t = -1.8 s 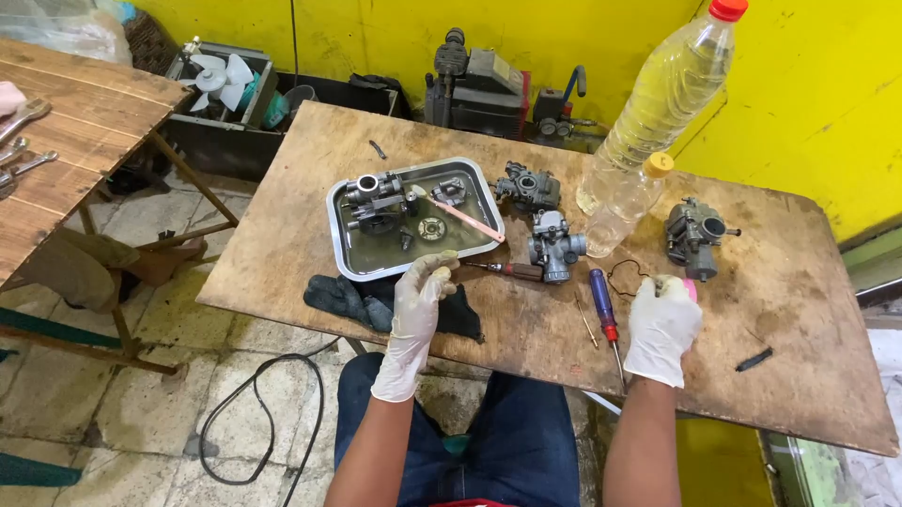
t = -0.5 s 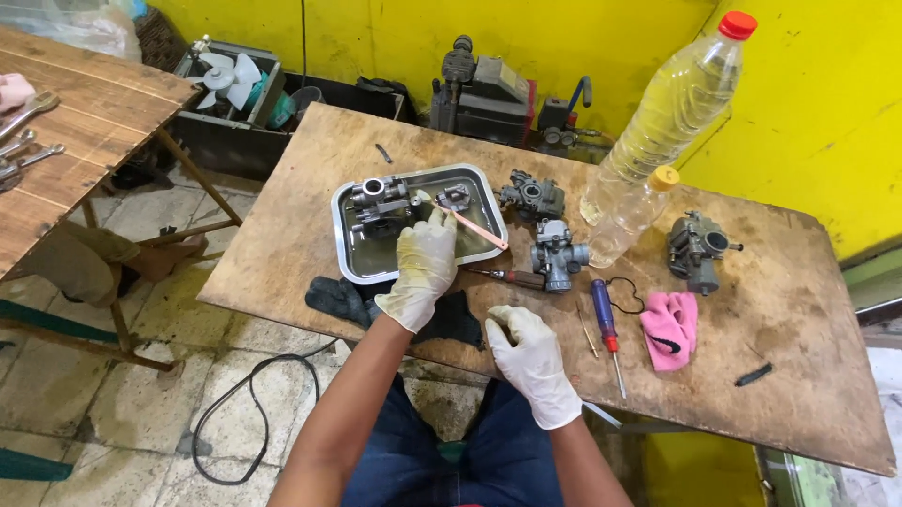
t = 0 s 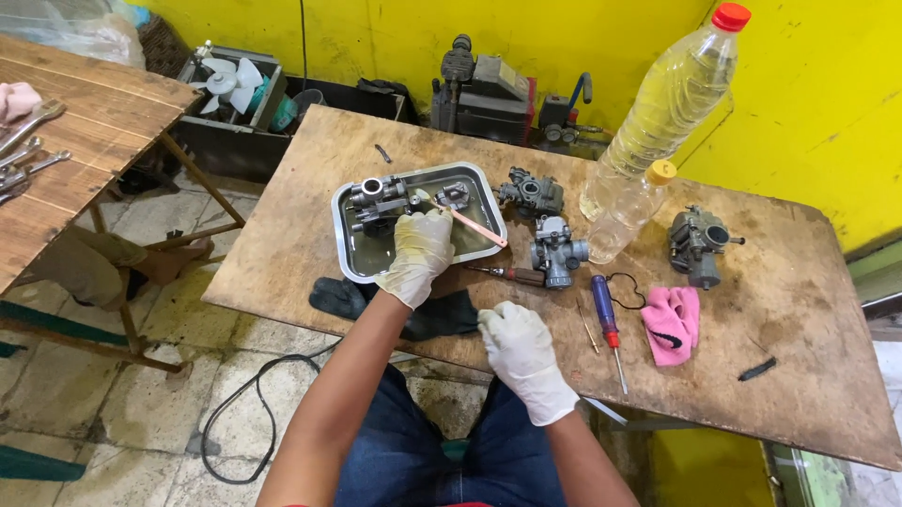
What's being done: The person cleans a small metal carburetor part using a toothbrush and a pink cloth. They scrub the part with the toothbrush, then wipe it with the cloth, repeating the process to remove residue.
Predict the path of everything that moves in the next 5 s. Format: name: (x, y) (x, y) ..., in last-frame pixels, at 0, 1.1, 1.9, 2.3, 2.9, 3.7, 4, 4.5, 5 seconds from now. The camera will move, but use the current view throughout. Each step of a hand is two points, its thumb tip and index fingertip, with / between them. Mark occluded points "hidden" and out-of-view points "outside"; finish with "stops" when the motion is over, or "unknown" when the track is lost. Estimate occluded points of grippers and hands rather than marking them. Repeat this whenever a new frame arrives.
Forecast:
small round metal carburetor part: hidden hidden hidden hidden hidden (474, 260) (473, 296) (477, 302) (478, 303)
dark cloth: (406, 308) (472, 314) stops
left hand: (447, 244)/(447, 222) (443, 236)/(442, 231) (456, 242)/(441, 214) (439, 236)/(441, 224) (443, 240)/(433, 214) (494, 271)/(488, 267) (492, 308)/(483, 303) (472, 317)/(469, 280) (487, 325)/(468, 283)
right hand: (484, 324)/(484, 321) (553, 319)/(555, 303) (549, 321)/(552, 303) (550, 323)/(550, 304) (549, 323)/(552, 304) (548, 323)/(552, 305) (548, 324)/(551, 306) (545, 315)/(549, 298) (482, 237)/(490, 232)

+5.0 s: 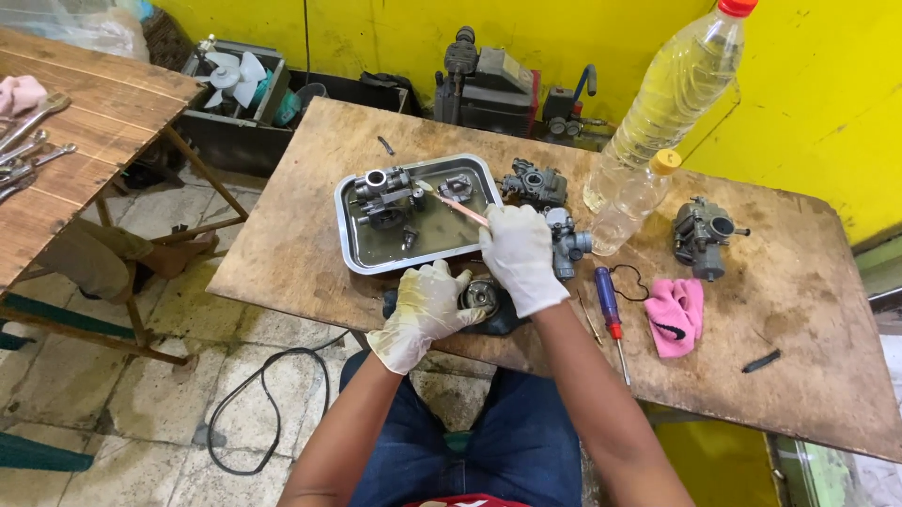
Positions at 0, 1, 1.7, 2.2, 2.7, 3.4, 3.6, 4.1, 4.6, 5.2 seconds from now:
pink toothbrush: (459, 206) (486, 239) (503, 323) (487, 334) (491, 326) (495, 336) (494, 317) (499, 333) (503, 324) (489, 331)
right hand: (483, 229)/(491, 224) (510, 268)/(500, 244) (535, 366)/(519, 336) (507, 356)/(500, 331) (519, 358)/(500, 324) (522, 373)/(509, 335) (516, 351)/(501, 315) (525, 373)/(510, 332) (514, 354)/(522, 346) (511, 364)/(500, 326)

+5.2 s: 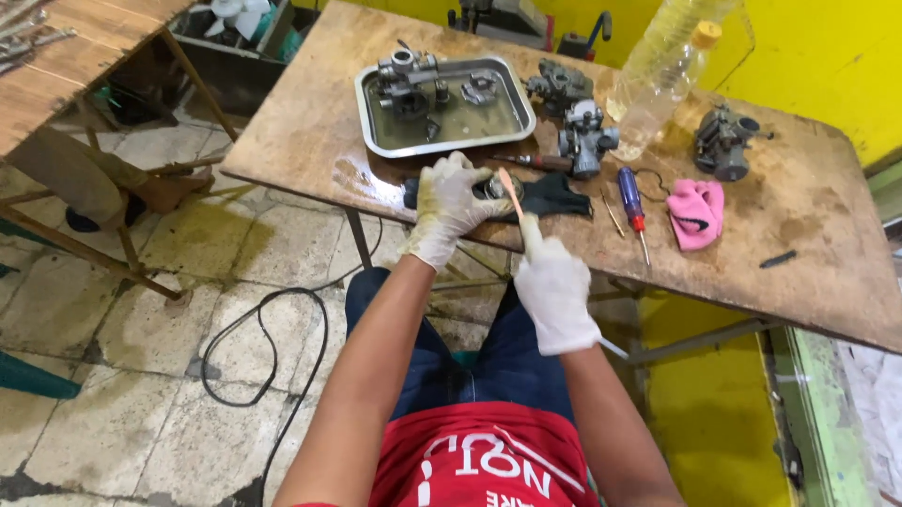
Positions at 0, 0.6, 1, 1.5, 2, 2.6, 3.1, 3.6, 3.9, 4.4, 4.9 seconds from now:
pink toothbrush: (517, 206) (514, 217) (510, 209) (518, 208) (514, 201) (523, 216) (521, 195) (538, 196) (541, 218) (534, 218) (531, 212)
right hand: (532, 254)/(524, 213) (534, 269)/(522, 228) (531, 257)/(516, 217) (540, 259)/(529, 217) (528, 248)/(522, 211) (542, 266)/(532, 227) (534, 243)/(528, 208) (551, 241)/(546, 208) (551, 263)/(550, 233) (545, 258)/(535, 230) (541, 247)/(534, 221)

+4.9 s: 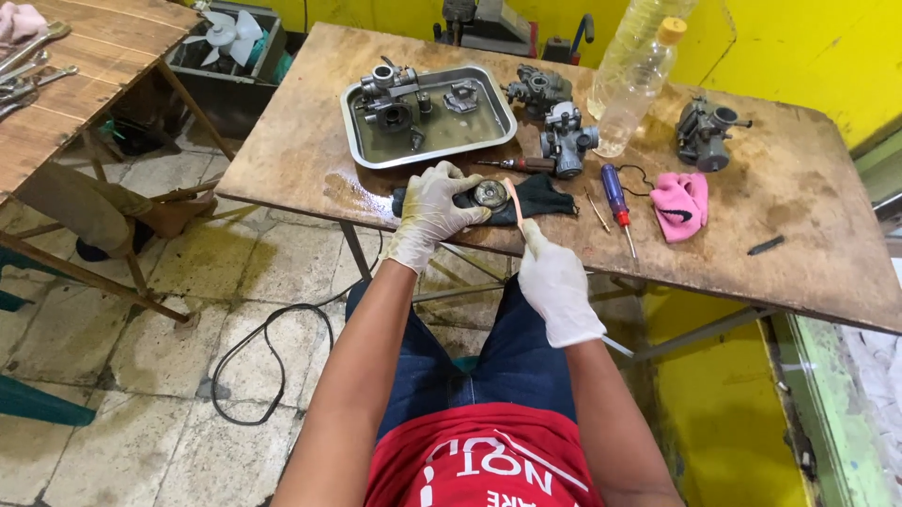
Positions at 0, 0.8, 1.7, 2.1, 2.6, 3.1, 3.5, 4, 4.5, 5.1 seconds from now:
pink toothbrush: (519, 213) (518, 221) (505, 224) (507, 211) (496, 212) (497, 225) (505, 231) (488, 221) (505, 233) (528, 246)
right hand: (530, 247)/(522, 221) (530, 269)/(524, 235) (526, 269)/(517, 233) (524, 262)/(516, 226) (520, 251)/(505, 218) (519, 267)/(516, 245) (534, 273)/(521, 243) (516, 262)/(499, 226) (539, 277)/(518, 245) (549, 286)/(542, 257)

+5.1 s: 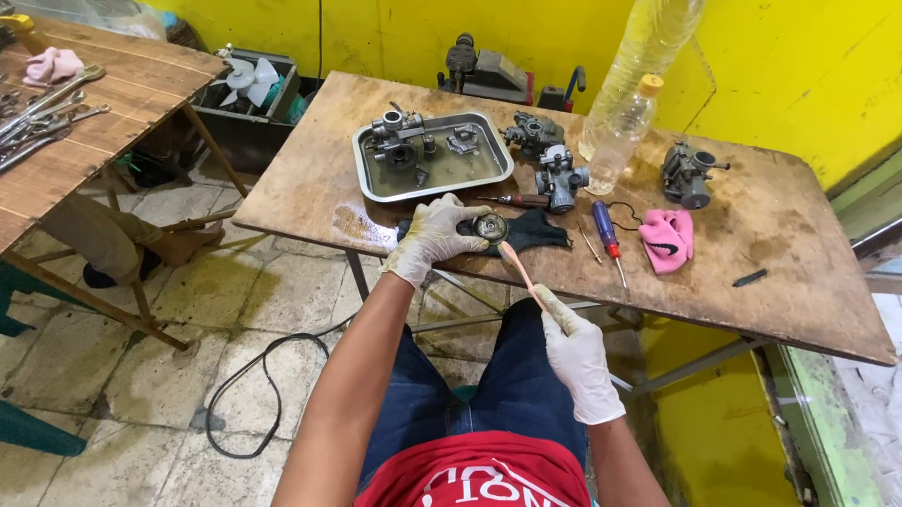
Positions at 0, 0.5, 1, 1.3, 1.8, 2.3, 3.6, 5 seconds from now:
pink toothbrush: (524, 276) (526, 279) (527, 259) (512, 236) (511, 236) (524, 263) (538, 264) (516, 248)
left hand: (488, 250)/(489, 209) (498, 245)/(497, 212) (498, 251)/(494, 217) (499, 249)/(497, 215) (500, 250)/(498, 215) (499, 248)/(495, 215) (517, 226)/(472, 224) (499, 270)/(485, 219)
right hand: (544, 315)/(537, 287) (543, 318)/(539, 292) (540, 295)/(535, 268) (527, 264)/(516, 243) (527, 263)/(518, 240) (540, 303)/(532, 274) (556, 305)/(550, 276) (523, 288)/(521, 260)

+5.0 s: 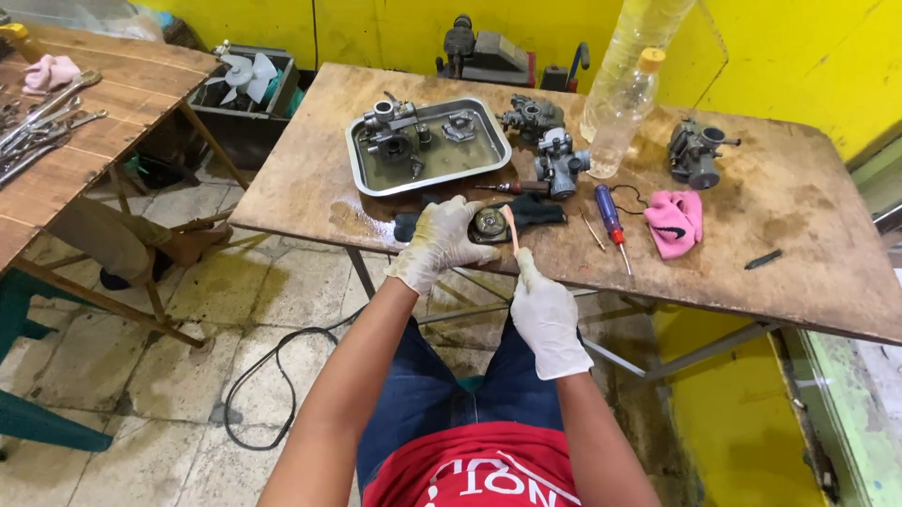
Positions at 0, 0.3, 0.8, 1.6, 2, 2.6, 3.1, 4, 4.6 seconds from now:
pink toothbrush: (514, 239) (515, 254) (514, 253) (500, 234) (491, 241) (515, 235) (501, 240) (517, 233) (495, 241)
left hand: (499, 262)/(483, 210) (499, 246)/(484, 208) stops
right hand: (523, 280)/(521, 251) (524, 299)/(522, 269) (520, 297)/(519, 267) (512, 274)/(504, 243) (510, 283)/(504, 269) (524, 277)/(519, 245) (508, 281)/(516, 278) (526, 270)/(521, 242) (514, 283)/(503, 251)

